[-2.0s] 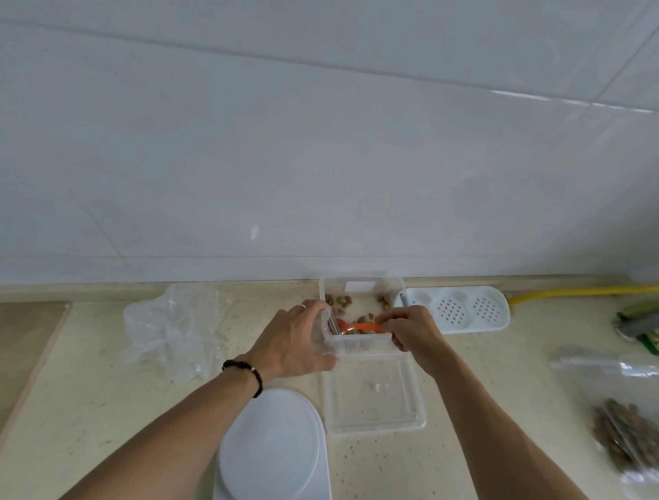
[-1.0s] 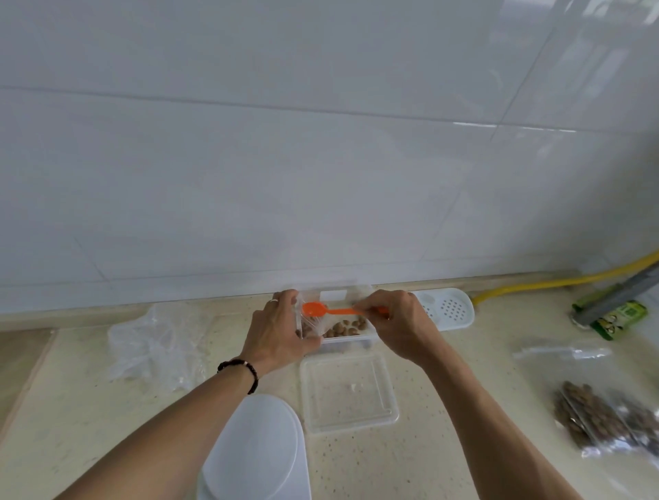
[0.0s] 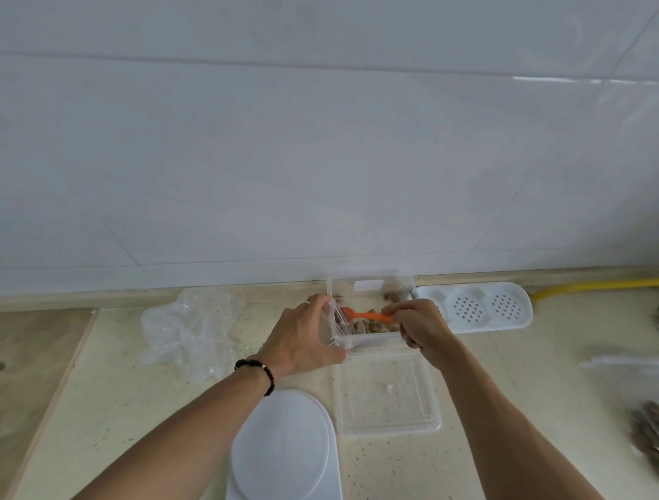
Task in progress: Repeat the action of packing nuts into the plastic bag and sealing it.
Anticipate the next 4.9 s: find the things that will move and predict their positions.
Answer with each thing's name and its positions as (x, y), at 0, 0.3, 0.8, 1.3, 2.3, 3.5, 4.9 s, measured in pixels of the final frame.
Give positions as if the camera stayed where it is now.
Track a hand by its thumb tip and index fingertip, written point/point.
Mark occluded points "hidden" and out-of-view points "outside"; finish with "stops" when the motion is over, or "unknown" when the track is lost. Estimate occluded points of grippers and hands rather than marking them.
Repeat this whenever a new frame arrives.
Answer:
orange plastic spoon: (375, 316) (385, 306) (386, 307) (407, 325) (411, 295) (374, 321) (433, 300)
clear zip bag for nuts: (334, 323) (337, 323) (337, 317) (340, 321) (339, 312) (339, 316) (369, 317)
left hand: (349, 349)/(336, 301) (351, 346)/(333, 304) (355, 328)/(333, 285) (352, 351)/(339, 295) (357, 330)/(333, 283) (355, 343)/(335, 290) (389, 341)/(358, 285)
right hand: (402, 324)/(383, 317) (421, 325)/(405, 315) (418, 306)/(394, 304) (434, 325)/(422, 335) (453, 310)/(434, 300) (391, 318)/(376, 318) (481, 320)/(451, 307)

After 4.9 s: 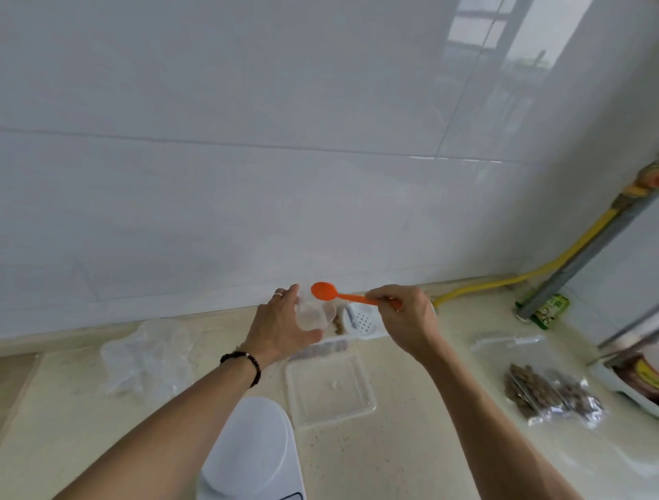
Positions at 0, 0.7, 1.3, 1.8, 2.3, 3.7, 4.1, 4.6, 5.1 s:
orange plastic spoon: (356, 298) (409, 481) hidden hidden (398, 478) stops
clear zip bag for nuts: (312, 313) (373, 454) (299, 429) (252, 435) (243, 471) (243, 471) (253, 437) (293, 384) (394, 378)
left hand: (328, 331)/(303, 295) (398, 482)/(370, 402) (322, 452)/(300, 386) (259, 454)/(239, 392) outside (250, 477)/(228, 423) (284, 388)/(275, 357) (298, 328)/(298, 340) (385, 319)/(385, 331)
right hand: (384, 302)/(365, 296) outside (338, 423)/(340, 436) (322, 403)/(321, 390) (298, 471)/(307, 428) (327, 432)/(339, 408) (304, 409)/(305, 396) (337, 347)/(332, 353) (414, 322)/(414, 333)

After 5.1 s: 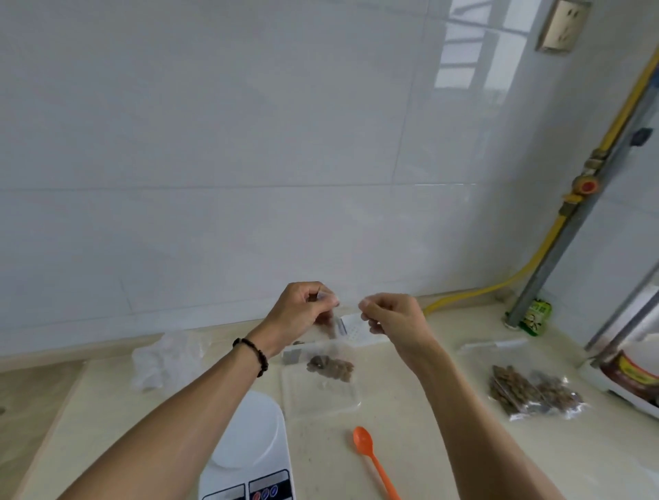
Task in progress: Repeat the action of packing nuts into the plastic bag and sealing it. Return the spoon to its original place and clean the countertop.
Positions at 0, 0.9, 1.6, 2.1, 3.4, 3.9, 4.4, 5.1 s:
clear zip bag for nuts: (338, 340) (416, 341) (514, 343) (503, 366) (507, 370) stops
clear plastic container lid: (320, 390) (320, 390) (320, 390) (320, 390) (320, 390) (335, 384) (318, 320) (310, 325)
left hand: (335, 301)/(335, 310) (409, 295)/(409, 303) (496, 303)/(502, 310) (516, 378)/(495, 344) (346, 408)/(299, 376) (337, 412)/(299, 377) (326, 350)/(298, 321) (317, 343)/(306, 322)
right hand: (360, 303)/(359, 311) (421, 301)/(423, 305) (536, 354)/(531, 355) (532, 369)/(527, 362) (361, 382)/(356, 361) (363, 378)/(360, 373) (350, 324)/(346, 313) (339, 332)/(338, 320)

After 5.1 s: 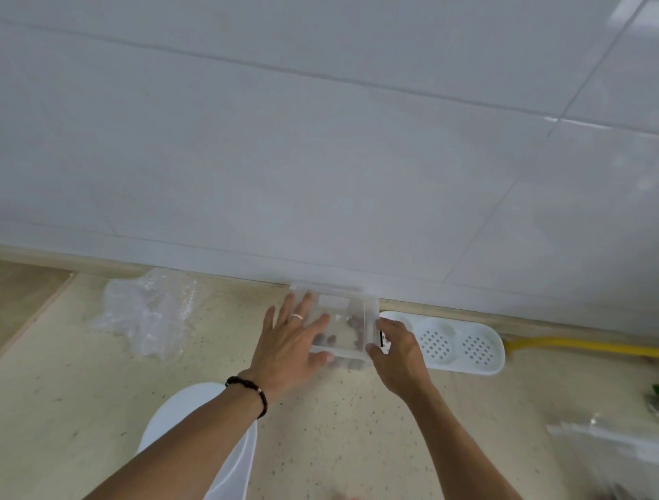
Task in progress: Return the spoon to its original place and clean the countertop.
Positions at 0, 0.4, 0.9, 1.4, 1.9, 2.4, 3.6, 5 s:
orange plastic spoon: outside outside outside outside outside outside (459, 344) (418, 353)
left hand: (332, 350)/(328, 313) (331, 343)/(344, 319) (332, 343)/(344, 319) (353, 457)/(338, 390) outside outside (424, 334)/(427, 335) (155, 339)/(138, 294)
right hand: (370, 344)/(375, 323) (370, 338)/(373, 338) (370, 334)/(377, 319) (395, 424)/(404, 398) outside outside (458, 350)/(456, 353) (197, 319)/(213, 285)

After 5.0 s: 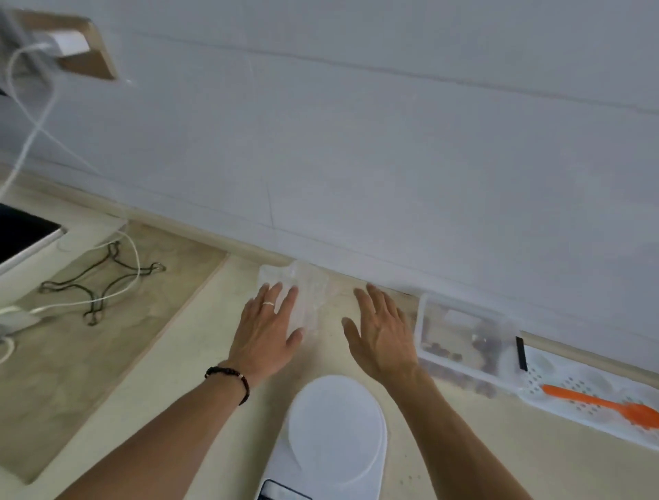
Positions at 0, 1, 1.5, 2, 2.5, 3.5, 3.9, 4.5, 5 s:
crumpled translucent plastic bag: (295, 292) (221, 352) outside hidden hidden hidden hidden hidden hidden
left hand: (303, 324)/(293, 281) (202, 380)/(203, 371) unknown
right hand: (345, 314)/(357, 285) (231, 350)/(239, 331) outside unknown

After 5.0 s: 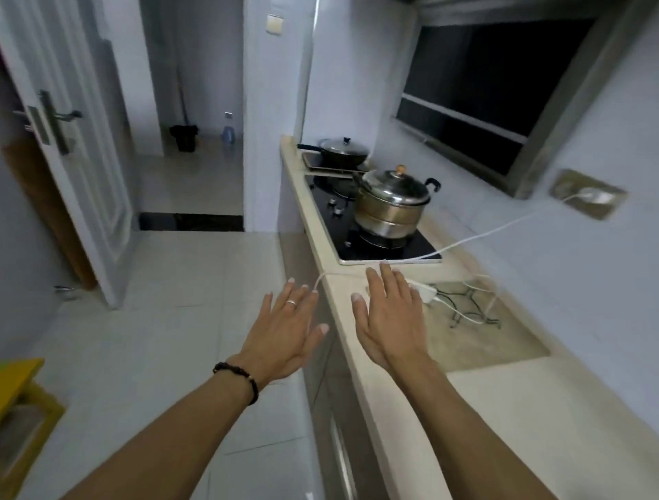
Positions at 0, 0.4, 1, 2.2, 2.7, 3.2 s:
left hand: (328, 322)/(314, 289) (497, 366)/(485, 333) outside outside outside outside
right hand: (357, 293)/(369, 270) (531, 360)/(548, 349) outside outside outside outside

